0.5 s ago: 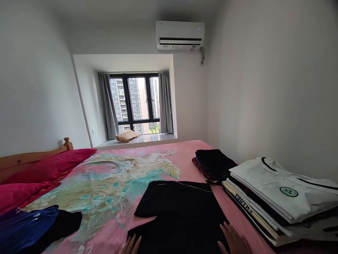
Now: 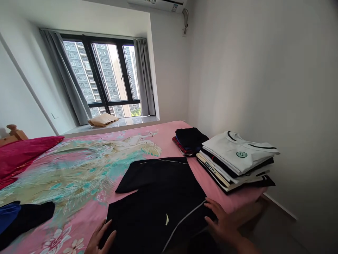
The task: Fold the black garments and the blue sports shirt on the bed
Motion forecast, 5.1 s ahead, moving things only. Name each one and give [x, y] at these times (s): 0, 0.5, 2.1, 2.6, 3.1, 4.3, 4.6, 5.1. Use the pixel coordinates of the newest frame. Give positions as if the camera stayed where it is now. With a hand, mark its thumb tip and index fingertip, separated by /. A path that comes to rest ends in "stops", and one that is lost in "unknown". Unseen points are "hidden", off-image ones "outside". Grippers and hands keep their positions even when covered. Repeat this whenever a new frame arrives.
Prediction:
black shorts with white piping: [160, 198] [160, 198] [151, 209] [141, 214] [127, 218] [131, 232] [136, 225] [137, 226]
left hand: [112, 233]/[111, 221] outside unknown
right hand: [208, 216]/[204, 205] [220, 223]/[207, 210] [200, 221]/[191, 207] [192, 197]/[188, 194] [156, 205]/[158, 203] outside/[163, 249] outside outside

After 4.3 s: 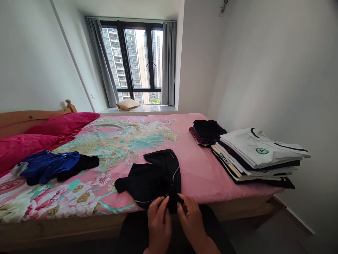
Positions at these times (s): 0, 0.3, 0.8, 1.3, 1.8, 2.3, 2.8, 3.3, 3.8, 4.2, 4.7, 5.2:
black shorts with white piping: [154, 180] [157, 177] [157, 178] [155, 177] [150, 175] [158, 161] [161, 163] [173, 155] [174, 172] stops
left hand: [165, 210]/[167, 197] [156, 190]/[154, 177] [147, 196]/[153, 180] [167, 205]/[175, 203] [169, 151]/[169, 146] [174, 109]/[165, 105] [144, 101]/[137, 104] [138, 162]/[138, 158] [133, 182]/[134, 178] [133, 194]/[136, 180] [134, 193]/[141, 182] [135, 188]/[141, 180]
right hand: [179, 203]/[176, 195] [181, 208]/[176, 199] [186, 206]/[179, 198] [182, 209]/[177, 200] [174, 176]/[186, 155] [178, 186]/[177, 173] [203, 175]/[200, 175] [212, 162]/[206, 162] [210, 183]/[206, 180] [211, 183]/[209, 179] [212, 183]/[209, 178] [212, 183]/[214, 176]

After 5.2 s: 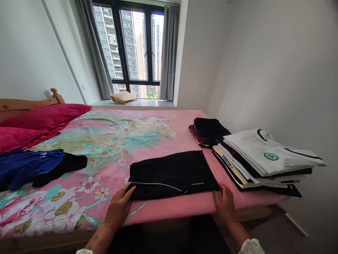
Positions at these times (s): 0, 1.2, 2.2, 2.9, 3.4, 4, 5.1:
black shorts with white piping: [172, 175] [173, 179] [177, 176] [158, 171] [145, 168] [153, 169] [164, 180]
left hand: [127, 197]/[135, 186] [129, 195]/[130, 191] [133, 196]/[136, 188] [130, 196]/[132, 201] [129, 194]/[130, 200] [124, 187]/[133, 178] [134, 192]/[140, 187]
right hand: [215, 192]/[217, 183] [139, 197]/[136, 186] [127, 188]/[135, 182] unknown

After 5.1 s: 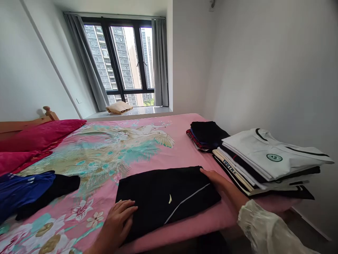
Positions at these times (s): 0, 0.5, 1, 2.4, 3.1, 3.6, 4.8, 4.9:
left hand: [131, 215]/[138, 208] [146, 199]/[148, 190] [139, 187]/[136, 177] [134, 226]/[131, 202] [135, 224]/[132, 202] [155, 198]/[151, 187] [149, 199]/[154, 192] [157, 195]/[161, 188]
right hand: [200, 169]/[200, 176] [197, 166]/[196, 161] [188, 177]/[188, 168] [160, 183]/[160, 172] [193, 182]/[192, 171] [195, 178]/[193, 168] [194, 181]/[193, 171] [194, 181]/[193, 171]

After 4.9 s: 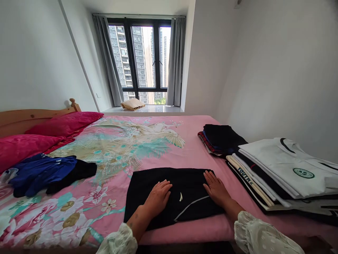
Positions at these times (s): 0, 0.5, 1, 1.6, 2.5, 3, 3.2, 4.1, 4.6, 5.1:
left hand: [167, 192]/[171, 185] [151, 185]/[149, 175] [151, 185]/[148, 175] unknown
right hand: [205, 184]/[204, 174] [204, 184]/[203, 174] [156, 183]/[156, 173] [198, 172]/[200, 164] [203, 182]/[206, 171] [203, 182]/[206, 172] [203, 182]/[206, 172] [203, 183]/[206, 172] [193, 175]/[197, 168] [191, 187]/[194, 176]

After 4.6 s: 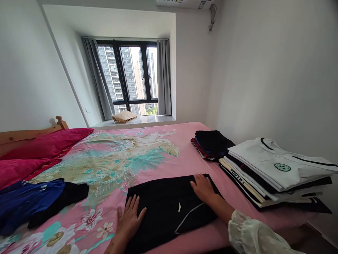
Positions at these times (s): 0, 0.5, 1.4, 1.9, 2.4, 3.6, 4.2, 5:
left hand: [144, 209]/[138, 197] [144, 207]/[139, 196] [170, 231]/[164, 210] [147, 246]/[141, 222] [147, 246]/[140, 223] [145, 245]/[139, 223] [145, 247]/[139, 223] outside/[139, 238]
right hand: [191, 183]/[194, 176] [191, 196]/[192, 184] [206, 195]/[206, 184] [184, 215]/[183, 198] [214, 213]/[212, 197] unknown

